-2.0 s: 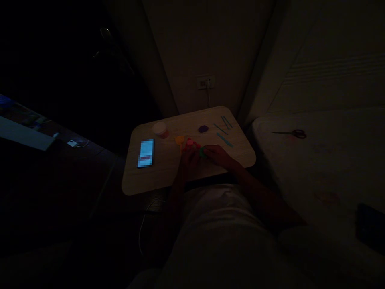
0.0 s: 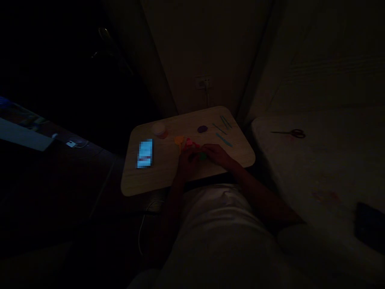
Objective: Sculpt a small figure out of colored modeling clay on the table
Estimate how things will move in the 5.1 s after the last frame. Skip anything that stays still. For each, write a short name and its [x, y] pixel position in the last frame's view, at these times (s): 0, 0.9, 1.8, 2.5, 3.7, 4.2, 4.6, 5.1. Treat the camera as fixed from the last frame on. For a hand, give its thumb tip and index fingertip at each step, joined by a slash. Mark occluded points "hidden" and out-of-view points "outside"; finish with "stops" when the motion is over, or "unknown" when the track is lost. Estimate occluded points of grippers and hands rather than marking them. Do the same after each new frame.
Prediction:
left hand: [200, 155]/[201, 153] [200, 152]/[201, 151] [202, 155]/[202, 154] [199, 151]/[200, 158] [199, 152]/[197, 161] [193, 150]/[196, 155] [202, 154]/[200, 158] [201, 154]/[200, 160]
right hand: [201, 149]/[204, 155] [202, 150]/[201, 150] [200, 154]/[201, 155] [200, 153]/[206, 161] [197, 159]/[196, 160] [199, 153]/[198, 158] [200, 154]/[198, 156] [200, 153]/[200, 159]

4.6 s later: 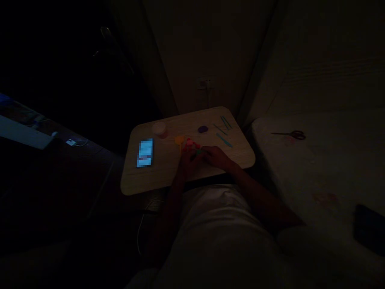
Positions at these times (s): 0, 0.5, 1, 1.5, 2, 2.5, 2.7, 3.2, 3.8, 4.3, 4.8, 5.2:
right hand: [200, 154]/[198, 156] [201, 153]/[200, 158] [198, 156]/[202, 161] [200, 154]/[200, 159] [202, 151]/[204, 158] [201, 155]/[203, 159] [200, 155]/[204, 161] [200, 155]/[206, 160] [201, 152]/[205, 157] [202, 151]/[201, 151] [202, 151]/[201, 152] [198, 161]/[202, 159]

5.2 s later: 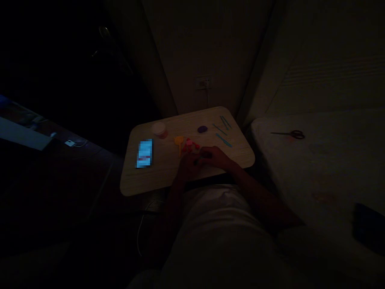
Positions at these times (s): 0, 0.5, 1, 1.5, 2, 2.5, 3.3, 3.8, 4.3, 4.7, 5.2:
right hand: [198, 161]/[201, 159] [202, 151]/[207, 157] [201, 151]/[209, 159] [199, 152]/[209, 160] [198, 152]/[209, 161] [197, 151]/[208, 160] [198, 151]/[208, 160] [200, 150]/[207, 160] [199, 150]/[207, 160] [200, 150]/[207, 161] [202, 156]/[200, 163]

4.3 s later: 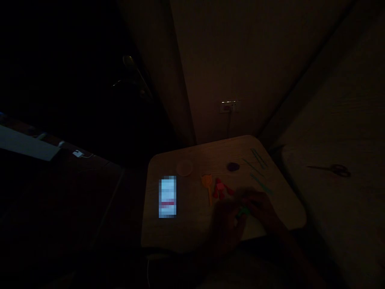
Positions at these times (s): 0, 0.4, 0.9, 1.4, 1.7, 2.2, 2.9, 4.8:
green clay piece: [244, 211] [243, 208] [235, 207] [240, 207] [243, 211] [243, 211] [243, 210] [242, 219]
left hand: [245, 216]/[244, 214] [240, 212]/[238, 209] [239, 210]/[235, 211] [240, 212]/[238, 208] [241, 214]/[239, 213] [240, 212]/[239, 210] [238, 210]/[238, 213] unknown
right hand: [241, 199]/[250, 211] [245, 204]/[252, 214] [245, 207]/[239, 211] [244, 203]/[249, 215] [244, 206]/[250, 216] [244, 206]/[247, 214] [243, 219]/[248, 207] [228, 199]/[225, 192]

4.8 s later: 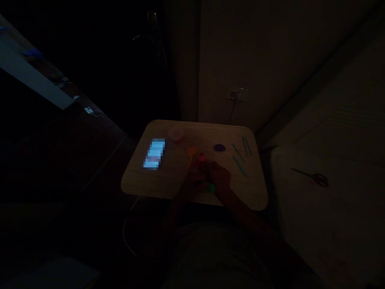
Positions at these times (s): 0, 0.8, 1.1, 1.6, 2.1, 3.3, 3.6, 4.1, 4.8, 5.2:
green clay piece: [211, 188] [213, 186] [213, 186] [210, 184] [210, 184] [208, 180] [210, 178] [209, 179] [209, 183] [210, 184]
right hand: [204, 169]/[204, 165] [204, 169]/[203, 165] [206, 171]/[206, 166] [205, 170]/[205, 168] [206, 171]/[207, 169] [207, 180]/[207, 182] [209, 179]/[210, 181] [207, 180]/[207, 181] [210, 175]/[211, 181] [209, 175]/[213, 185]

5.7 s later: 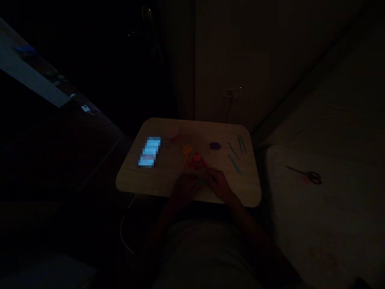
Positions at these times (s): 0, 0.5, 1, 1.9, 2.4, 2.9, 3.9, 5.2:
green clay piece: [203, 181] [214, 157] [217, 152] [217, 152] [217, 152] [217, 152] hidden hidden
purple clay piece: [215, 146] [215, 146] [212, 144] [195, 156] [194, 179] [193, 178] hidden hidden
red and pink clay figure: [197, 161] [197, 161] [197, 161] [197, 161] [197, 161] [195, 160] [200, 146] [201, 144]
orange plastic spatula: [187, 151] [187, 151] [187, 151] [187, 151] [187, 151] [187, 151] [186, 141] [191, 139]
left hand: [202, 185]/[201, 184] [202, 183]/[201, 185] [200, 183]/[200, 186] [198, 152]/[196, 164] [190, 172]/[192, 179] [189, 173]/[194, 182] [189, 146]/[187, 149] [199, 151]/[199, 146]
right hand: [202, 174]/[206, 183] [220, 156]/[220, 156] [215, 145]/[215, 141] [194, 157]/[197, 162] [203, 156]/[202, 150] [195, 163]/[191, 161] [201, 146]/[198, 142] [202, 149]/[202, 145]

